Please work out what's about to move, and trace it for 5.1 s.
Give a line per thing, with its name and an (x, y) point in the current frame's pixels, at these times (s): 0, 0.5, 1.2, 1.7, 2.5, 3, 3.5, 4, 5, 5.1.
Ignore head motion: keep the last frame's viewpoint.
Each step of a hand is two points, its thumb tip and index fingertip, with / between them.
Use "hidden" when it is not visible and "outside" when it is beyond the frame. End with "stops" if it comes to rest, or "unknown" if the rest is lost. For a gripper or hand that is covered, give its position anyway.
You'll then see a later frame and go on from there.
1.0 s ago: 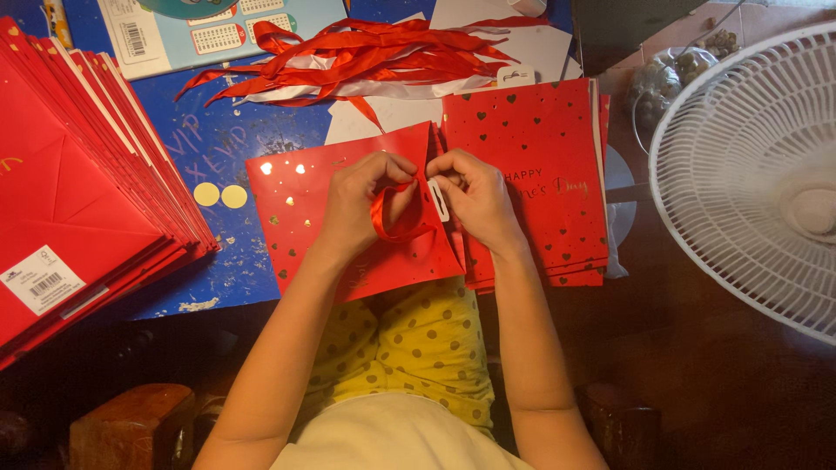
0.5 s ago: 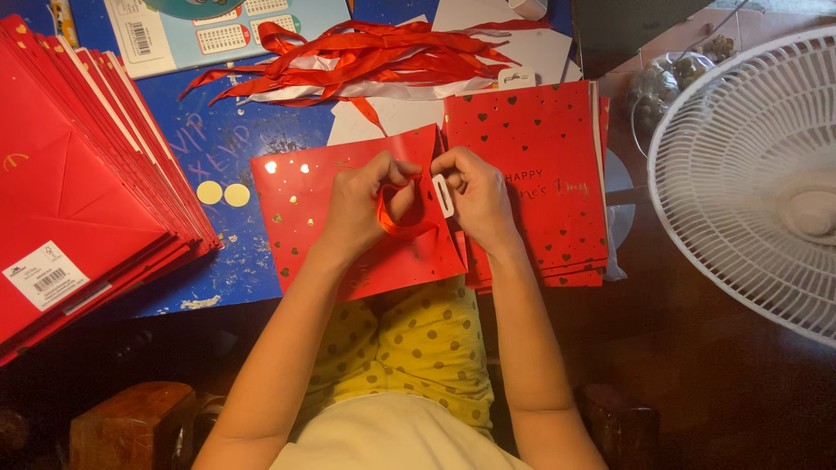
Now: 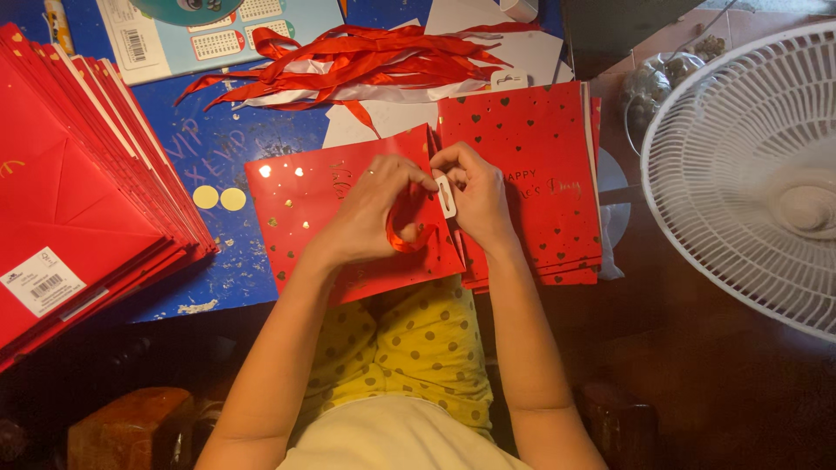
red Valentine's gift bag with gold hearts: (350, 217) (346, 216) (339, 178) (337, 177) (341, 181) (341, 180) (341, 181) stops
red satin ribbon: (396, 239) (417, 249) (364, 197) (340, 190) (351, 197) (321, 188) (328, 205) (328, 202) (320, 201) (319, 183)
left hand: (415, 232)/(427, 188) (426, 235)/(423, 224) (393, 183)/(381, 185) (373, 169)/(362, 177) (394, 186)/(390, 182) (357, 166)/(358, 158) (405, 182)/(403, 182) (398, 183)/(394, 186) (396, 186)/(393, 180) (386, 184)/(379, 161)
right hand: (435, 172)/(437, 169) (450, 169)/(435, 161) (439, 190)/(425, 178) (430, 205)/(418, 184) (431, 195)/(422, 170) (430, 192)/(423, 180) (431, 191)/(419, 176) (427, 194)/(421, 182) (414, 185)/(411, 174) (425, 184)/(426, 174)

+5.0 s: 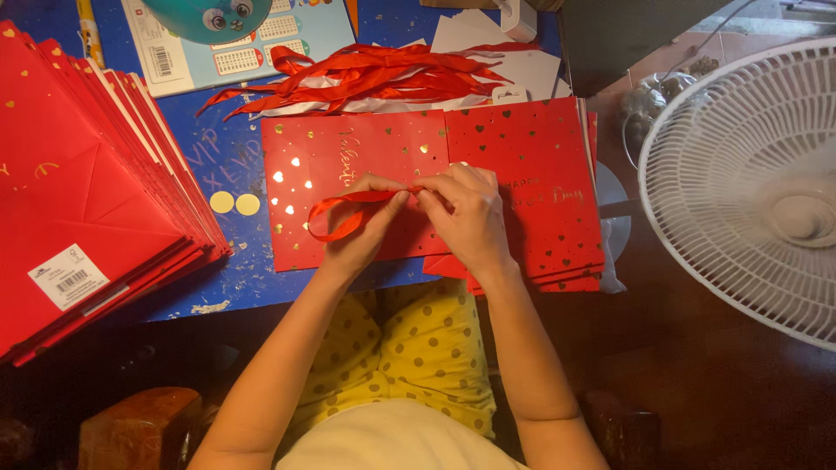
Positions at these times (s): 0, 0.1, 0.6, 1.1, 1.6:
red satin ribbon: (329, 209) (329, 192) (329, 89) hidden hidden
left hand: (402, 195)/(399, 189) (392, 193)/(387, 172) (338, 109)/(308, 58) (431, 228)/(430, 195) (431, 251)/(426, 193)
right hand: (420, 194)/(417, 184) (430, 194)/(431, 184) (506, 114)/(509, 87) (482, 172)/(490, 138) (463, 188)/(457, 156)

